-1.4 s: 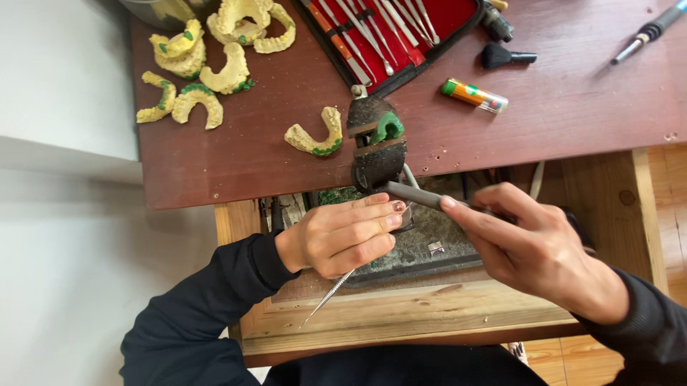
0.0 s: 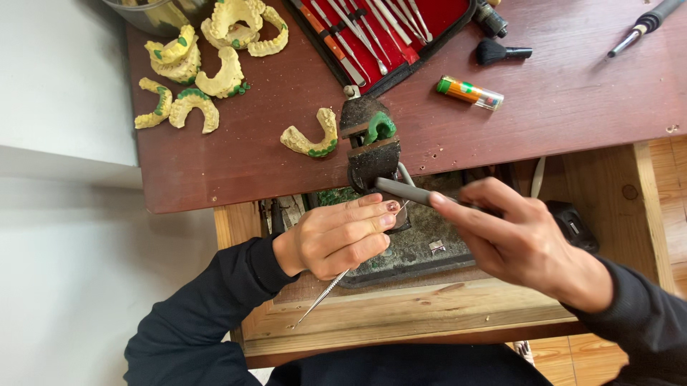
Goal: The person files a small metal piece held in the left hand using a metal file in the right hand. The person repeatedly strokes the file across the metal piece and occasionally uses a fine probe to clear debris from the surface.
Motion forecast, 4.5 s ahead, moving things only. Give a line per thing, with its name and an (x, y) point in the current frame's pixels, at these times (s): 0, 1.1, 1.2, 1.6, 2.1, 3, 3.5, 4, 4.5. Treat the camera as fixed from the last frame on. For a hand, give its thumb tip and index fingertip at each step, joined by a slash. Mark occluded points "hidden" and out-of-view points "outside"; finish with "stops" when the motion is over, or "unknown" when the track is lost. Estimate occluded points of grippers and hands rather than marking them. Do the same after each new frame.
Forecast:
grey metal file: (424, 196) (455, 212) (456, 199) (463, 212) (451, 209) (427, 199) stops
left hand: (380, 242)/(386, 239) (381, 242)/(388, 239) (380, 244)/(389, 239) (382, 243)/(389, 238) (381, 242)/(390, 238) (382, 245)/(389, 239) (368, 252)/(391, 236) (370, 252)/(392, 238) (376, 249)/(390, 237)
right hand: (461, 218)/(437, 198) (492, 233)/(470, 220) (491, 218)/(473, 207) (496, 235)/(477, 221) (480, 231)/(464, 216) (463, 222)/(441, 203) stops

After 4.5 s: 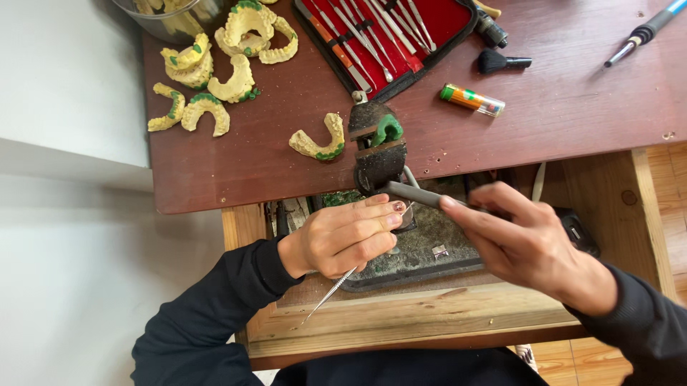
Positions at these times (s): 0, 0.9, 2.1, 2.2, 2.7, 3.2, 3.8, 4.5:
grey metal file: (433, 199) (424, 192) (451, 192) (435, 204) (434, 230) (433, 232) (433, 240) (431, 245)
thin steel probe: (353, 269) (354, 267) (307, 252) (312, 254) (318, 259) (319, 262) (312, 279) (314, 288)
small shiny metal piece: (398, 206) (400, 204) (394, 251) (400, 254) (405, 258) (404, 259) (399, 269) (396, 272)
left hand: (381, 247)/(394, 235) (370, 258)/(395, 235) (334, 258)/(347, 253) (340, 258)/(356, 258) (354, 262)/(361, 259) (348, 269)/(356, 263) (346, 286)/(337, 282) (347, 292)/(343, 295)
right hand: (464, 221)/(447, 202) (455, 210)/(439, 194) (448, 243)/(441, 214) (434, 257)/(427, 232) (445, 269)/(425, 256) (443, 272)/(423, 258) (443, 279)/(424, 268) (444, 283)/(423, 272)

